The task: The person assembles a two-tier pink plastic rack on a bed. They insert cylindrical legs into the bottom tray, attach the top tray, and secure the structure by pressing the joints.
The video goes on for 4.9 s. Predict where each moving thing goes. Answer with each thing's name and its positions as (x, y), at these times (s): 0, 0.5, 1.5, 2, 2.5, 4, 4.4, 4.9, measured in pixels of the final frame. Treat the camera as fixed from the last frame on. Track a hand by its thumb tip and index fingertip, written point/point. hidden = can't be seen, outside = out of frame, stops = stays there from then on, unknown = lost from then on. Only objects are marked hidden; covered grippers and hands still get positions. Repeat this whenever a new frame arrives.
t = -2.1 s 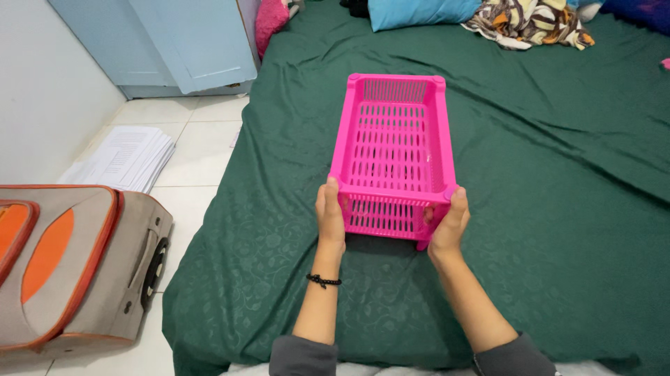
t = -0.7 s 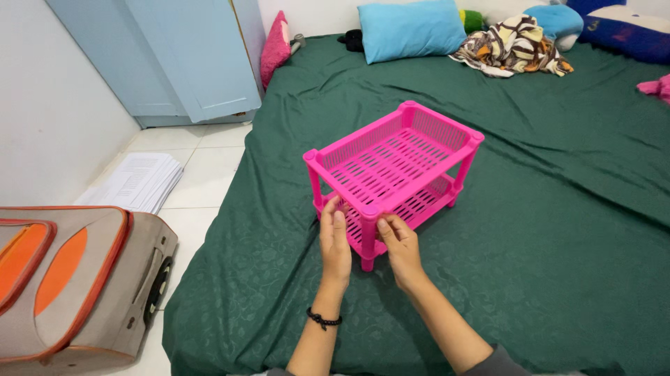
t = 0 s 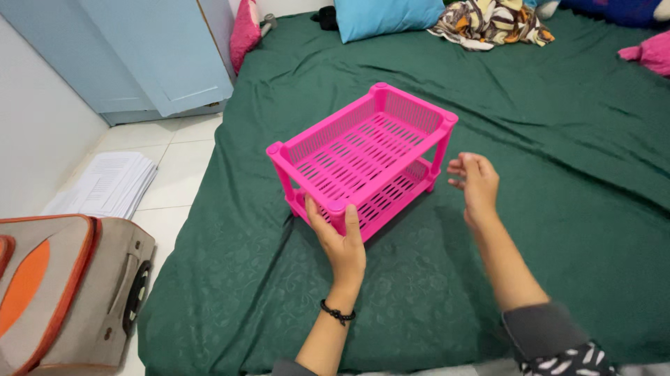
pink two-tier plastic rack: (362, 163) (363, 160) (365, 190) (360, 188) stops
left hand: (351, 208)/(310, 192) (342, 203)/(310, 186) (277, 201)/(277, 181) (401, 208)/(397, 183) (442, 214)/(448, 190) (445, 218)/(441, 201) stops
right hand: (468, 156)/(458, 156) (460, 130)/(447, 128) (467, 214)/(464, 194) (443, 227)/(450, 203) (465, 208)/(438, 205) (458, 201)/(424, 201) (452, 200)/(425, 210) (458, 202)/(425, 203)

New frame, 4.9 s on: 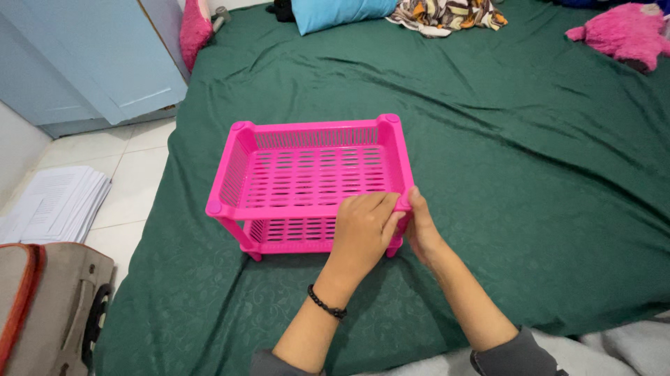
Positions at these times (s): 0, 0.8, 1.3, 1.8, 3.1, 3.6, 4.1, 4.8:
pink two-tier plastic rack: (315, 186) (312, 193) (315, 190) (317, 197) (334, 198) (330, 197) (320, 193) (337, 168)
left hand: (402, 214)/(399, 198) (397, 221)/(391, 200) (198, 208)/(188, 211) (216, 211)/(234, 211) (245, 148)/(240, 131) (228, 145)/(229, 134) (233, 254)/(240, 233) (271, 227)/(262, 207)
right hand: (417, 193)/(387, 196) (414, 192)/(389, 198) (417, 198)/(408, 192) (416, 188)/(398, 194) (394, 135)/(385, 114) (391, 131)/(386, 115) (407, 243)/(400, 206) (405, 211)/(416, 184)

